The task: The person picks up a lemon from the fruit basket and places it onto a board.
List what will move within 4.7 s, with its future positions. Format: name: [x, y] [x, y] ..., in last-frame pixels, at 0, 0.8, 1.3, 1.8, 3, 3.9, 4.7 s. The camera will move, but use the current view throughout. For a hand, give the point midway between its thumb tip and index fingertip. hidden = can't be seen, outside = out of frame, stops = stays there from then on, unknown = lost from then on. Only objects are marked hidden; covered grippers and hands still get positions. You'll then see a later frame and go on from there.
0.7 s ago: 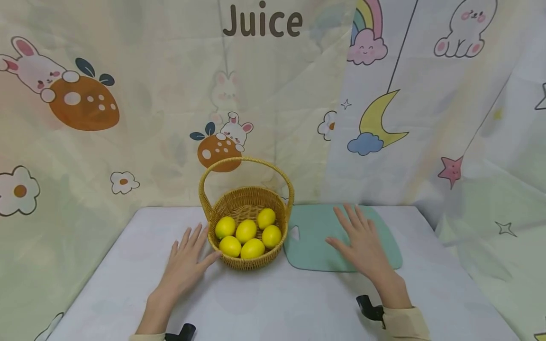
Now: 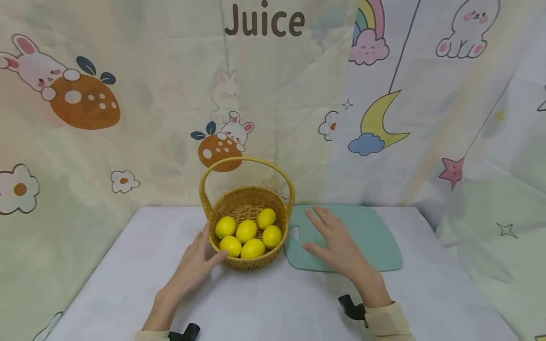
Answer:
yellow lemon: [271, 237] [271, 237] [271, 237] [269, 237] [262, 238] [272, 229] [295, 225]
right hand: [307, 229] [272, 232] [266, 233] [266, 234] [263, 237] [272, 232] [294, 228]

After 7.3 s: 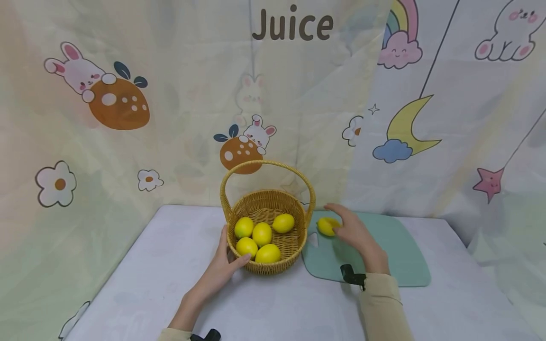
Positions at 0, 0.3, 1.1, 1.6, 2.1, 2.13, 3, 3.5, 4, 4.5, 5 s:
yellow lemon: [268, 254] [268, 254] [268, 254] [268, 254] [267, 254] [267, 254] [268, 251] [270, 243] [279, 236] [301, 224] [331, 215]
right hand: [333, 218] [330, 215] [301, 225] [277, 241] [267, 252] [267, 252] [268, 254] [270, 246] [278, 239] [298, 227] [329, 216]

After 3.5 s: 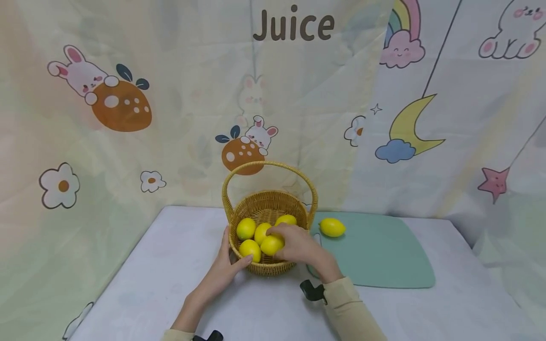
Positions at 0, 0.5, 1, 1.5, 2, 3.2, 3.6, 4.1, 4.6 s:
yellow lemon: [272, 244] [281, 237] [303, 225] [333, 216] [353, 215] [349, 222] [350, 223] [356, 226] [358, 226]
right hand: [272, 247] [280, 240] [300, 228] [331, 217] [352, 216] [356, 222] [355, 220] [364, 225] [365, 222]

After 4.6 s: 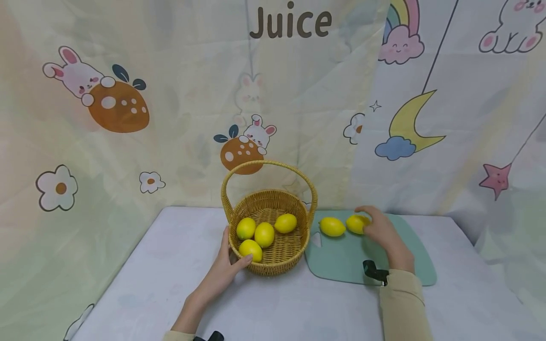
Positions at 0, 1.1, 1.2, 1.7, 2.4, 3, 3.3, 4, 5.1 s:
yellow lemon: [250, 250] [250, 250] [250, 250] [250, 250] [250, 250] [250, 251] [251, 251] [263, 253] [277, 244]
right hand: [365, 221] [343, 204] [337, 206] [305, 219] [268, 246] [261, 251] [261, 254] [254, 259] [277, 248]

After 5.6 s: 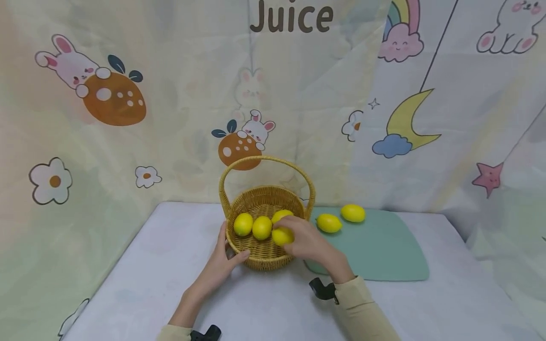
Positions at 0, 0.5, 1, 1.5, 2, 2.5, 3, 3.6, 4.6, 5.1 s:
yellow lemon: [282, 236] [294, 232] [312, 232] [336, 226] [350, 226] [352, 228] [354, 227] [353, 226] [358, 227] [358, 227]
right hand: [280, 240] [291, 235] [308, 234] [334, 227] [350, 226] [356, 228] [358, 226] [349, 216] [300, 231] [281, 234]

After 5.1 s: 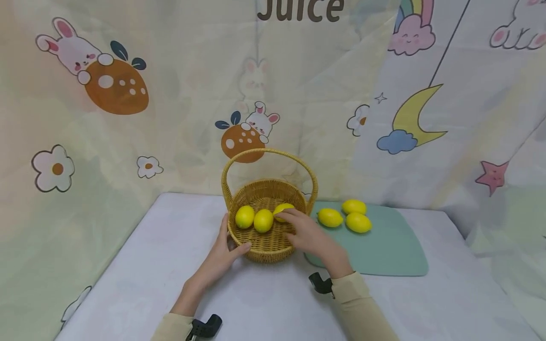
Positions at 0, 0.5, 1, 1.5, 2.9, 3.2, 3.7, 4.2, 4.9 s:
yellow lemon: [283, 211] [281, 213] [280, 217] [281, 224] [296, 222] [313, 217] [330, 225] [331, 236] [330, 231]
right hand: [283, 227] [282, 220] [284, 219] [284, 222] [296, 223] [312, 218] [332, 227] [332, 237] [334, 231]

